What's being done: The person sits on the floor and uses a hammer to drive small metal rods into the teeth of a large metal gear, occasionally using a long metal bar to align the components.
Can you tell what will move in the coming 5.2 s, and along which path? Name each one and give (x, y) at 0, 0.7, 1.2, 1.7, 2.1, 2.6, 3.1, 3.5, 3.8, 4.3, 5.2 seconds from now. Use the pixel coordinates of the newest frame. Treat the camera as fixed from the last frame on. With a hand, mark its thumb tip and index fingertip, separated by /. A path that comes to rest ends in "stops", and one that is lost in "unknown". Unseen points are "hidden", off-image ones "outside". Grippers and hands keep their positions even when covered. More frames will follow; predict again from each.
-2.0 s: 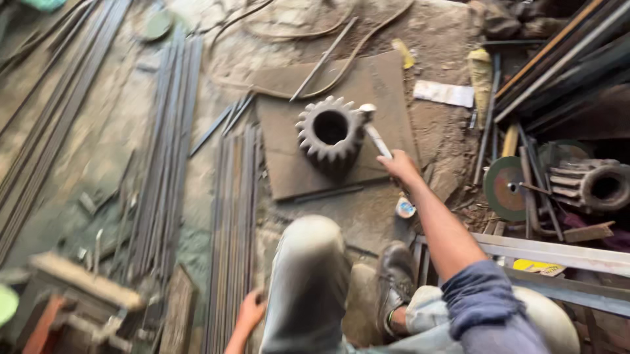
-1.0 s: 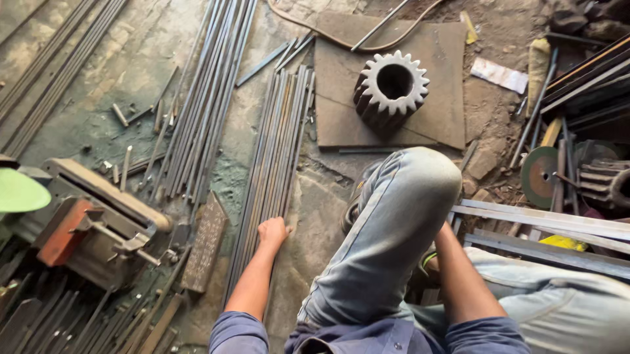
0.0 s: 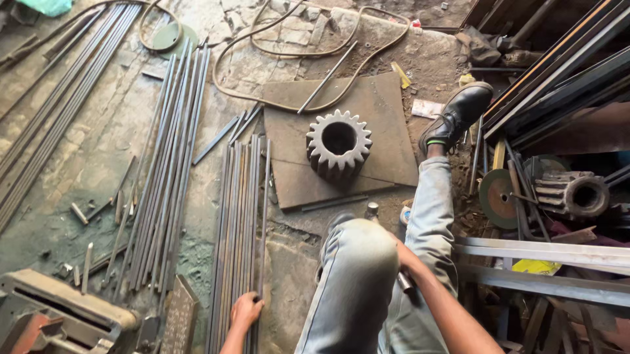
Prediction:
metal-handled hammer: (386, 241) (386, 246) (385, 244) (387, 236) (396, 242) (395, 243) (382, 237) (373, 216) (389, 166) (369, 165) (367, 168)
long square steel bar: (263, 241) (307, 173) (323, 138) (375, 108) (387, 97) (377, 87) (341, 142) (339, 132) (346, 136) (343, 140) (383, 106)
left hand: (267, 298)/(258, 291) (301, 214)/(298, 202) (308, 208)/(311, 208) (380, 160)/(394, 149) (401, 152)/(423, 136) (391, 139)/(411, 151) (325, 224)/(331, 236) (322, 208)/(327, 217) (329, 201)/(331, 211) (321, 216)/(324, 226) (388, 133)/(407, 145)
right hand: (374, 248)/(371, 233) (377, 252)/(381, 231) (374, 253)/(376, 234) (388, 267)/(388, 244) (410, 261)/(411, 244) (395, 262)/(404, 246) (366, 277)/(370, 269) (373, 271)/(373, 268) (388, 211)/(385, 203) (372, 192)/(377, 193) (376, 209)/(382, 212)

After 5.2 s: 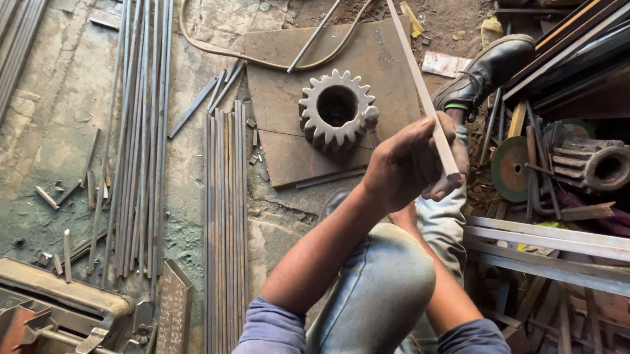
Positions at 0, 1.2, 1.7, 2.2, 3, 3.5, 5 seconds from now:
metal-handled hammer: (374, 136) (400, 112) (381, 157) (375, 158) (456, 189) stops
long square steel bar: (419, 84) (340, 132) (342, 138) (433, 123) (425, 129) (422, 120) (419, 132)
left hand: (423, 120)/(448, 138) (312, 218)/(316, 225) (315, 218)/(322, 229) (437, 178)/(465, 177) (404, 176)/(431, 166) (399, 165)/(424, 155) (405, 175)/(431, 168)
right hand: (383, 182)/(389, 184) (396, 156)/(393, 148) (387, 186)/(392, 193) (395, 205)/(398, 203) (594, 298)/(595, 280) (535, 306)/(530, 289) (544, 269)/(558, 258)

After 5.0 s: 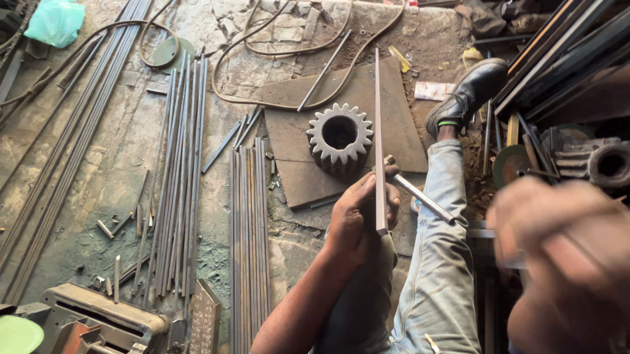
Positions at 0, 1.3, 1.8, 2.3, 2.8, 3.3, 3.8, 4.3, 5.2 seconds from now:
metal-handled hammer: (417, 193) (390, 176) (389, 177) (377, 176) (383, 196) (386, 146) (376, 170) (385, 178) (380, 154)
long square steel bar: (379, 140) (406, 138) (414, 136) (395, 135) (342, 157) (349, 141) (338, 146) (332, 151) (367, 116)
left hand: (371, 176)/(395, 168) (412, 179)/(437, 185) (419, 166)/(440, 190) (398, 169)/(422, 175) (311, 254)/(313, 266) (329, 205)/(333, 216) (314, 234)/(319, 240) (320, 225)/(328, 238) (368, 134)/(399, 145)
right hand: (489, 238)/(496, 225) (409, 216)/(410, 199) (446, 225)/(448, 218) (429, 211)/(424, 205) (381, 229)/(380, 236) (393, 188)/(393, 175) (388, 206)/(394, 199) (394, 213)/(397, 209) (392, 223)/(403, 219)

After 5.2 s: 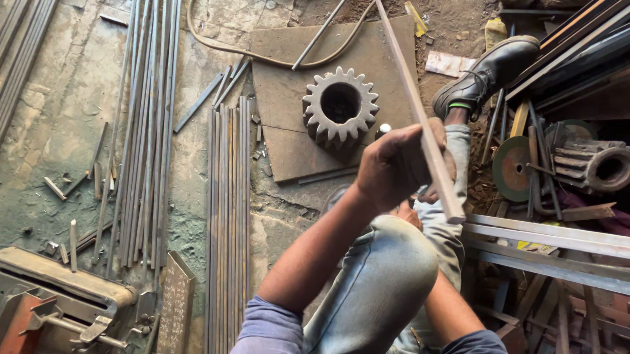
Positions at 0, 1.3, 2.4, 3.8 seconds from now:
metal-handled hammer: (385, 132) (387, 98) (395, 170) (377, 149)
long square steel bar: (413, 100) (301, 203) (228, 218) (431, 123)
left hand: (410, 122)/(447, 141) (250, 298)/(250, 303) outside/(53, 225) (432, 158)/(457, 179)
right hand: (388, 205)/(399, 202) (396, 136)/(398, 138) (402, 195)/(412, 193) (399, 203)/(411, 192)

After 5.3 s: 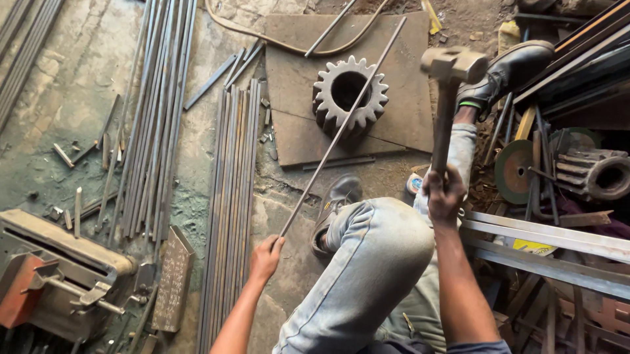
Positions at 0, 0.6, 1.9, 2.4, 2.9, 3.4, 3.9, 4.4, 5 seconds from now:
metal-handled hammer: (445, 118) (435, 81) (416, 165) (418, 162) (407, 145) (406, 142) (414, 148) (415, 162) (418, 159)
long square steel bar: (335, 141) (308, 198) (258, 141) (172, 91) hidden hidden hidden hidden hidden
left hand: (282, 239)/(280, 238) (256, 281)/(253, 278) (262, 242)/(263, 245) (171, 188)/(163, 178) (217, 226)/(204, 221) (212, 249)/(205, 255) (213, 246)/(198, 244) (210, 241)/(200, 243) (236, 239)/(238, 243)
right hand: (433, 174)/(431, 167) (430, 138)/(425, 136) (416, 188)/(422, 177) (424, 186)/(431, 169) (426, 181)/(421, 169) (430, 176)/(424, 166) (428, 182)/(429, 167) (418, 191)/(426, 176) (430, 183)/(436, 172)

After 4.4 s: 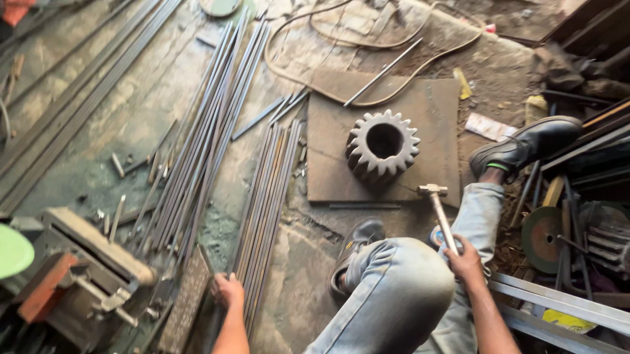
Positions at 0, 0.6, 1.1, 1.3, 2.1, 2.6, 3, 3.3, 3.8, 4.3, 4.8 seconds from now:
metal-handled hammer: (442, 218) (445, 216) (444, 221) (443, 219) (444, 235) (445, 237) (441, 229) (431, 223) (426, 218) (418, 164) (463, 137)
long square steel bar: hidden (270, 235) (365, 159) (382, 147) (473, 124) (482, 98) (435, 131) (387, 144) (396, 145) (383, 156) (376, 168)
left hand: (232, 268)/(222, 269) (259, 269)/(259, 274) (346, 210)/(347, 197) (337, 227)/(337, 221) (469, 153)/(480, 183) (479, 143)/(502, 157) (426, 162)/(432, 179) (351, 210)/(350, 221) (370, 189)/(369, 198) (352, 207)/(350, 216) (320, 263)/(321, 272)
right hand: (443, 248)/(452, 233) (456, 241)/(463, 231) (452, 246)/(456, 239) (449, 248)/(454, 241) (448, 251)/(451, 242) (448, 251)/(451, 242) (447, 258)/(452, 250) (437, 244)/(443, 233) (426, 242)/(411, 249) (415, 202)/(416, 198) (449, 188)/(438, 182)

